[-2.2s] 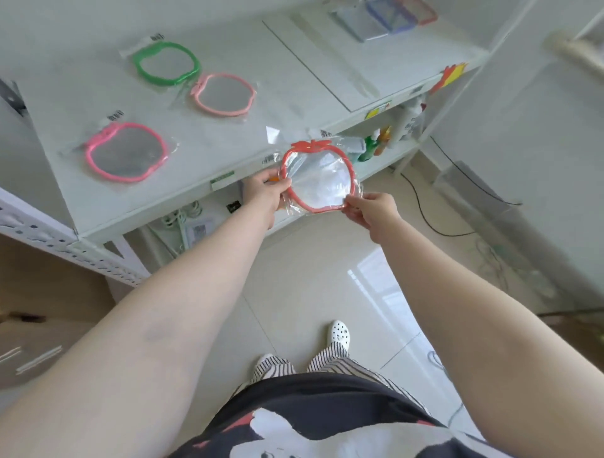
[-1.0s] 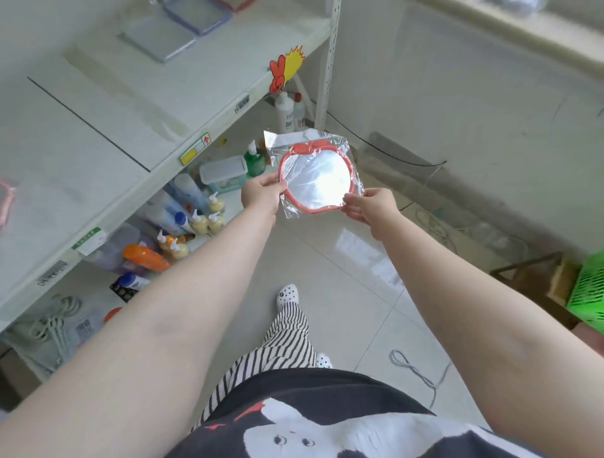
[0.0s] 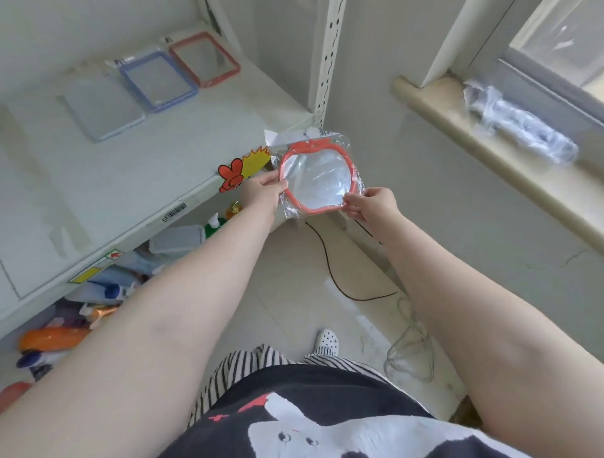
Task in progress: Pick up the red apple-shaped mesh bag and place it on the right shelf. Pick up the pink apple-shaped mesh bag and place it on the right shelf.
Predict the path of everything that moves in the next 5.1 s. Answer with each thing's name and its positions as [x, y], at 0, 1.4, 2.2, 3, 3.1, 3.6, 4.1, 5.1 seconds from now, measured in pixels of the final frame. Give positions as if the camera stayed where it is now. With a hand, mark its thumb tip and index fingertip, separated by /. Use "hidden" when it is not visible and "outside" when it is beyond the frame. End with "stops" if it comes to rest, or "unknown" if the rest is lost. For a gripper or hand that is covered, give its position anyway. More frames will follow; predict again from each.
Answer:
red apple-shaped mirror in plastic wrap: [317, 178] [255, 104] stops
left hand: [287, 185]/[282, 173] [237, 116]/[229, 114] [232, 114]/[224, 114] [220, 110]/[207, 112] [220, 109]/[206, 108] [229, 188]/[214, 175] [108, 331]/[96, 305] outside
right hand: [346, 200]/[354, 198] [279, 108]/[286, 104] [282, 110]/[288, 106] [289, 98]/[296, 94] [285, 100]/[289, 96] [255, 168]/[252, 153] [154, 286]/[142, 263] outside

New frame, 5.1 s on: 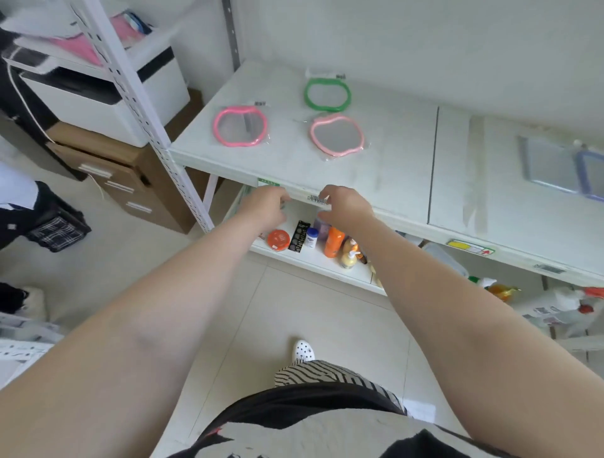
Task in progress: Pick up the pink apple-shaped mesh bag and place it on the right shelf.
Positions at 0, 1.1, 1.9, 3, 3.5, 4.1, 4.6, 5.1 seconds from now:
bright pink apple-shaped mirror in plastic wrap: [241, 127] [241, 127] [248, 123] [321, 229] [445, 323] [597, 303] outside outside
left hand: [279, 214]/[287, 198] [215, 130]/[212, 115] [227, 114]/[229, 109] [306, 206]/[301, 198] [420, 287]/[421, 282] [563, 271]/[566, 265] outside outside
right hand: [323, 212]/[321, 197] [254, 138]/[267, 134] [264, 128]/[273, 132] [318, 263]/[322, 263] [450, 370]/[457, 369] outside outside outside

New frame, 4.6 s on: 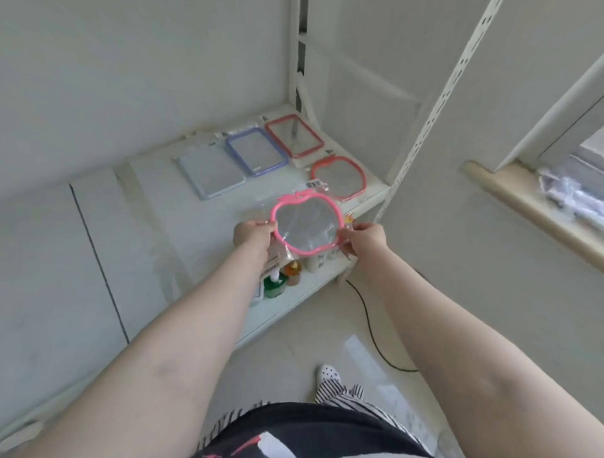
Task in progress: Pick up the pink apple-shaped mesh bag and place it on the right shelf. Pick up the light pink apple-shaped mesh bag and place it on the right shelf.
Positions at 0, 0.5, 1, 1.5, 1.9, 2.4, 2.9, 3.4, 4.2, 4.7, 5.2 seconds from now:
bright pink apple-shaped mirror in plastic wrap: [308, 223] [295, 200] [290, 202] stops
left hand: [279, 226]/[274, 226] [270, 207]/[267, 203] [266, 206]/[261, 206] [270, 205]/[251, 207] [314, 209]/[261, 196] [315, 208]/[261, 198] [312, 206]/[262, 190] [282, 222]/[268, 209] [85, 430]/[82, 391] outside outside
right hand: [338, 236]/[343, 235] [329, 202]/[329, 203] [318, 202]/[324, 196] [327, 189]/[337, 189] [336, 193]/[359, 172] [336, 190]/[362, 172] [338, 190]/[360, 172] [311, 207]/[310, 194] [154, 384]/[150, 352] [22, 454]/[14, 420] outside

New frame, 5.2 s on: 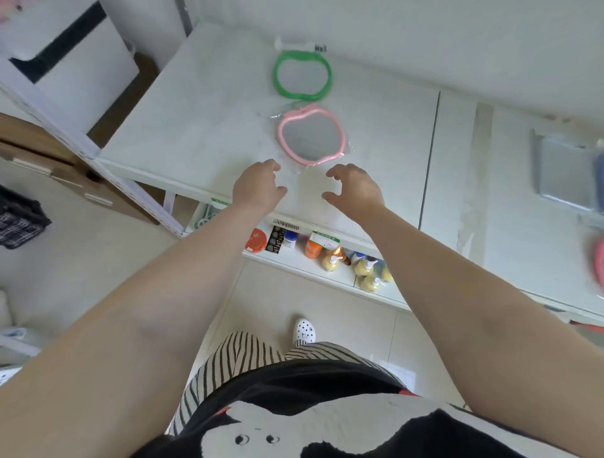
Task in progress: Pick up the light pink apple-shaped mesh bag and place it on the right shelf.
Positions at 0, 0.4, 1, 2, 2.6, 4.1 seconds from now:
light pink apple-shaped mirror in plastic wrap: [311, 136] [311, 136] [313, 139] [305, 145] [288, 229] outside
left hand: [282, 184]/[275, 164] [279, 157]/[269, 136] [272, 138]/[261, 136] [267, 138]/[261, 129] [253, 197]/[262, 192] [554, 429]/[564, 424]
right hand: [327, 191]/[330, 173] [320, 164]/[330, 149] [316, 152]/[338, 138] [316, 160]/[340, 161] [283, 263]/[282, 271] outside

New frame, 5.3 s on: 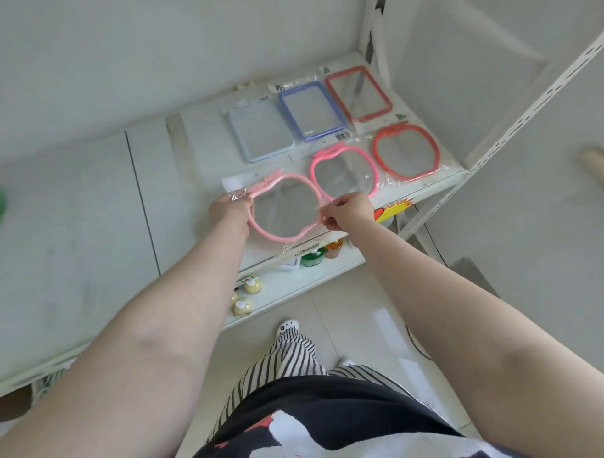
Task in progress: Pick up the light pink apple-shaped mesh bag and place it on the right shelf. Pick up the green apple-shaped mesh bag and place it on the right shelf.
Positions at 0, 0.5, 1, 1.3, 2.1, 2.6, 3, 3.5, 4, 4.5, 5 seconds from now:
left hand: [253, 202]/[248, 194] [250, 195]/[248, 185] [249, 194]/[246, 188] [250, 194]/[246, 186] [242, 198]/[222, 190] [208, 335]/[198, 298] [93, 412]/[87, 373] outside outside outside outside
right hand: [324, 215]/[328, 214] [324, 219]/[326, 213] [315, 211]/[322, 214] [312, 211]/[323, 215] [319, 214]/[328, 210] [248, 310]/[249, 284] [145, 384]/[143, 350] outside outside outside outside

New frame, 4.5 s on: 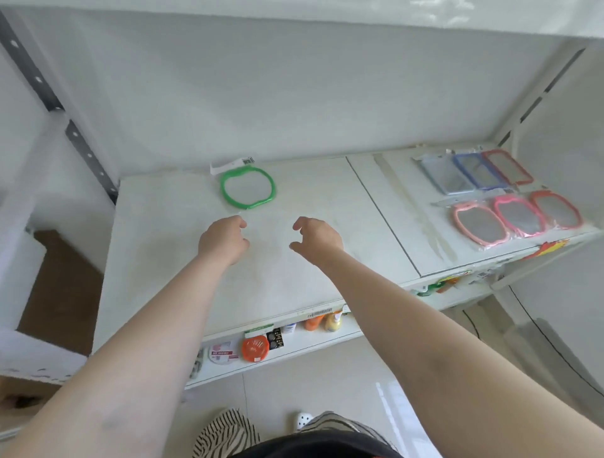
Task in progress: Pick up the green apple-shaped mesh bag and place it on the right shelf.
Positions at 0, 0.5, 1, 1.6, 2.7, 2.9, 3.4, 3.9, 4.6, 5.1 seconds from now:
green apple-shaped mirror in plastic wrap: [248, 187] [248, 187] [248, 187] [249, 179] [357, 333] [397, 351] [507, 373] [470, 297] [435, 235] [432, 237]
left hand: [240, 237]/[240, 221] [224, 225]/[217, 217] [233, 203]/[210, 203] [237, 196]/[223, 189] [326, 312]/[323, 309] [367, 327]/[365, 327] [475, 353]/[472, 352] [448, 280]/[433, 278] [421, 219]/[410, 218] [414, 220]/[408, 220]
right hand: [295, 240]/[296, 224] [276, 226]/[281, 214] [274, 194]/[287, 189] [270, 192]/[281, 185] [400, 367]/[406, 364] [444, 392]/[453, 394] [570, 412]/[588, 420] [526, 319]/[536, 321] [473, 249]/[481, 247] [468, 248]/[481, 246]

